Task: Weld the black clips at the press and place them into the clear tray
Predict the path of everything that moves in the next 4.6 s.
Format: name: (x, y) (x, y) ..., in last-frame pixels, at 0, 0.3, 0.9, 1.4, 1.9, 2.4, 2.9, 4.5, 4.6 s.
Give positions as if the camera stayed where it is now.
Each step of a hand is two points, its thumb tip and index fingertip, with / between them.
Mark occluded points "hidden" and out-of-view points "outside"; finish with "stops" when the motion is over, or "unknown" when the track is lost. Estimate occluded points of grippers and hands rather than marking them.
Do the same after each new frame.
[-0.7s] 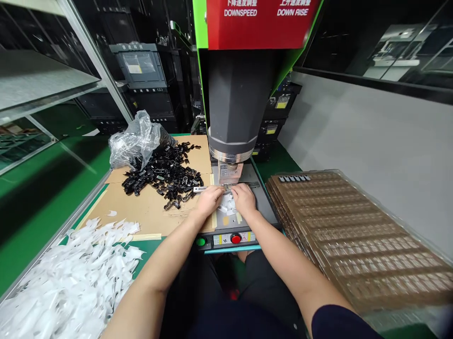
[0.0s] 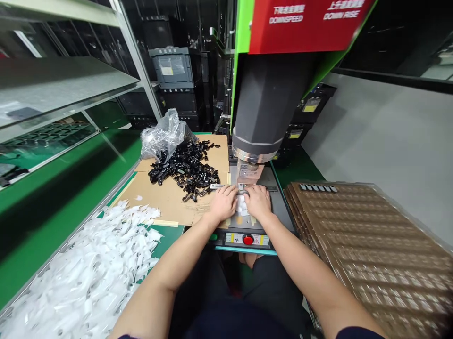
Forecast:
black plastic clip: hidden (203, 192) (198, 194) (237, 189) (241, 190) (241, 187) hidden (239, 186) (239, 187)
black plastic clip: hidden hidden (209, 191) (249, 190) (248, 191) (247, 188) hidden (249, 187) (251, 187)
left hand: (235, 199)/(237, 191) (205, 196)/(204, 190) (200, 198)/(199, 192) (238, 192)/(238, 188) (241, 196)/(239, 187) (211, 237)/(221, 214) (236, 222)/(231, 206) (243, 188)/(243, 185) (244, 189)/(242, 187)
right hand: (245, 195)/(243, 189) (219, 193)/(213, 186) (212, 194)/(206, 188) (250, 191)/(247, 187) (252, 196)/(251, 187) (286, 240)/(279, 223) (257, 221)/(258, 204) (248, 188)/(248, 185) (250, 189)/(250, 186)

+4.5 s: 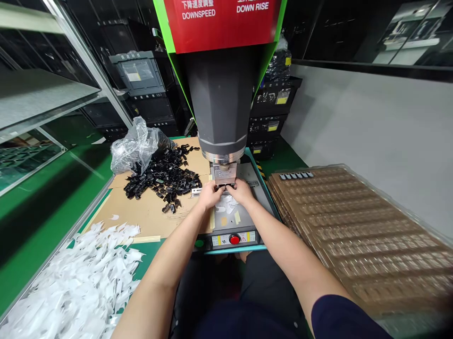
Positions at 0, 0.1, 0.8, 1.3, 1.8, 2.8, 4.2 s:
black plastic clip: (219, 186) (219, 187) (223, 215) (224, 218) (218, 221) (223, 220) (220, 231)
black plastic clip: (229, 186) (231, 185) (229, 214) (230, 217) (233, 218) (228, 221) (228, 224)
left hand: (224, 188)/(224, 185) (224, 189)/(222, 187) (226, 223)/(222, 215) (226, 225)/(223, 217) (218, 219)/(219, 215) (224, 224)/(225, 219) (229, 232)/(229, 223)
right hand: (228, 187)/(229, 183) (231, 188)/(230, 184) (228, 220)/(229, 210) (227, 222)/(229, 213) (233, 218)/(232, 209) (230, 225)/(228, 218) (229, 225)/(230, 225)

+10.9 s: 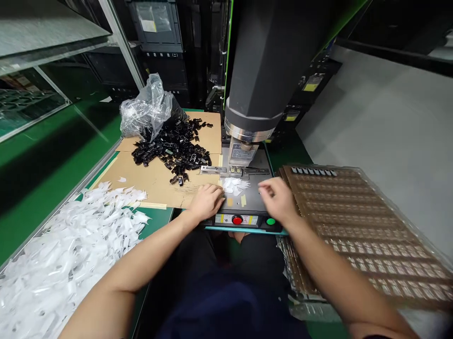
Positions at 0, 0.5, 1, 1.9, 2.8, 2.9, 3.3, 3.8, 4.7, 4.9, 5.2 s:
black plastic clip: hidden hidden hidden hidden hidden (185, 176) (192, 186) (195, 189) (235, 170) stops
black plastic clip: hidden hidden hidden hidden hidden hidden hidden (202, 192) (240, 171) stops
white plastic insert: hidden hidden (222, 180) (234, 170) (233, 168) (233, 168) (233, 168) (233, 168) hidden hidden hidden
white plastic insert: hidden hidden (237, 188) (241, 170) (239, 169) (239, 169) (239, 169) (239, 169) hidden hidden hidden
left hand: (223, 199)/(223, 195) (230, 191)/(228, 194) (222, 184)/(225, 180) (233, 178)/(237, 172) (208, 184)/(206, 178) (193, 179)/(188, 173) (193, 188)/(192, 184) (196, 192)/(198, 187) (235, 173)/(235, 169) (235, 175)/(236, 168) (215, 203)/(219, 186)

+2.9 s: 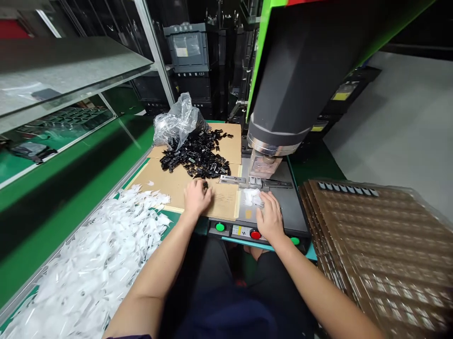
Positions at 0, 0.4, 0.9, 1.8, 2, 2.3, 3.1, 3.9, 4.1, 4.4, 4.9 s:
black plastic clip: (205, 186) (211, 196) (214, 199) (255, 183) (256, 183) (256, 184) (256, 184) (256, 184) (256, 184) (255, 184) (251, 182)
black plastic clip: hidden hidden (220, 203) (260, 184) (261, 184) (262, 185) stops
left hand: (212, 189)/(208, 183) (212, 198)/(211, 194) (214, 202)/(216, 198) (254, 186)/(255, 182) (254, 188)/(256, 181) (233, 216)/(237, 198) (249, 226)/(252, 204) (256, 220)/(255, 202) (254, 210)/(252, 194) (252, 190)/(253, 180) (255, 185)/(252, 180)
right hand: (260, 209)/(259, 193) (230, 203)/(223, 193) (224, 206)/(221, 204) (260, 188)/(258, 181) (260, 190)/(258, 180) (287, 222)/(285, 207) (267, 214)/(265, 197) (260, 211)/(257, 196) (266, 205)/(265, 191) (265, 192)/(267, 181) (262, 185)/(262, 183)

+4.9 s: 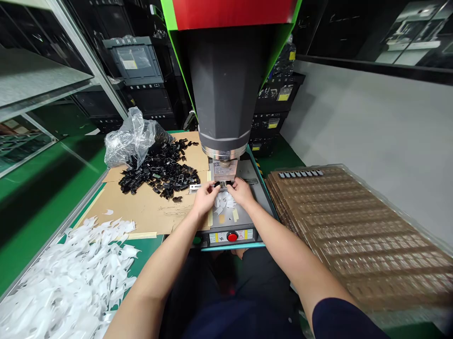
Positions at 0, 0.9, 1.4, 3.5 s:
black plastic clip: (217, 185) (221, 211) (220, 214) hidden
black plastic clip: (229, 183) (229, 210) (231, 212) hidden
left hand: (221, 187)/(218, 183) (225, 216)/(221, 211) (219, 214)/(222, 207) unknown
right hand: (229, 185)/(229, 183) (228, 215)/(230, 207) (234, 212)/(231, 202) (328, 175)/(334, 174)

